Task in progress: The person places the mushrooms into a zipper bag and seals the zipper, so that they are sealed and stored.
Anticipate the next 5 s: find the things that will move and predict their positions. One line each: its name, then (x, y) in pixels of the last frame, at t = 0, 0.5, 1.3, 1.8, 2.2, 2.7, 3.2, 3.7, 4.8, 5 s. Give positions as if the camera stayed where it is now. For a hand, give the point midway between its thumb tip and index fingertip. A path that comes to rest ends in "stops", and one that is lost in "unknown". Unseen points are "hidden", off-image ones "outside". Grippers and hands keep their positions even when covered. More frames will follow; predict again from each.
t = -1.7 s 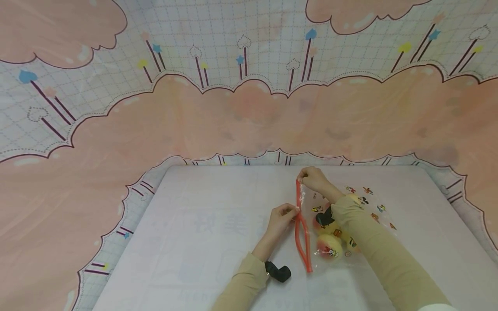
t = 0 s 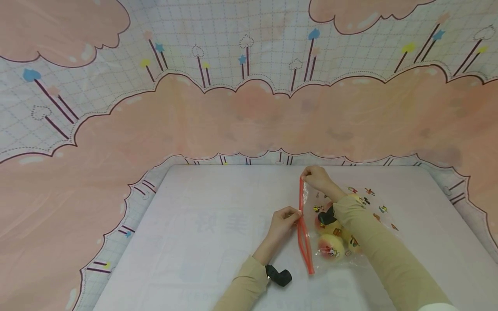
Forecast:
left hand: (296, 214) (296, 215) (297, 219) (297, 220) (297, 222) (298, 224) (297, 225) (298, 227) (299, 233) (298, 234)
right hand: (296, 178) (298, 177) (300, 175) (301, 174) (301, 173) stops

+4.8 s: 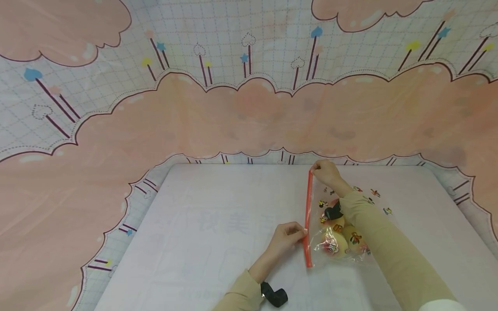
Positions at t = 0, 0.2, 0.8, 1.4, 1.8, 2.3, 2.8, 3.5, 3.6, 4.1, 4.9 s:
left hand: (301, 234) (301, 235) (302, 238) (303, 241) (302, 243) (303, 246) (302, 251) (303, 256) (303, 256) (302, 261) (302, 261)

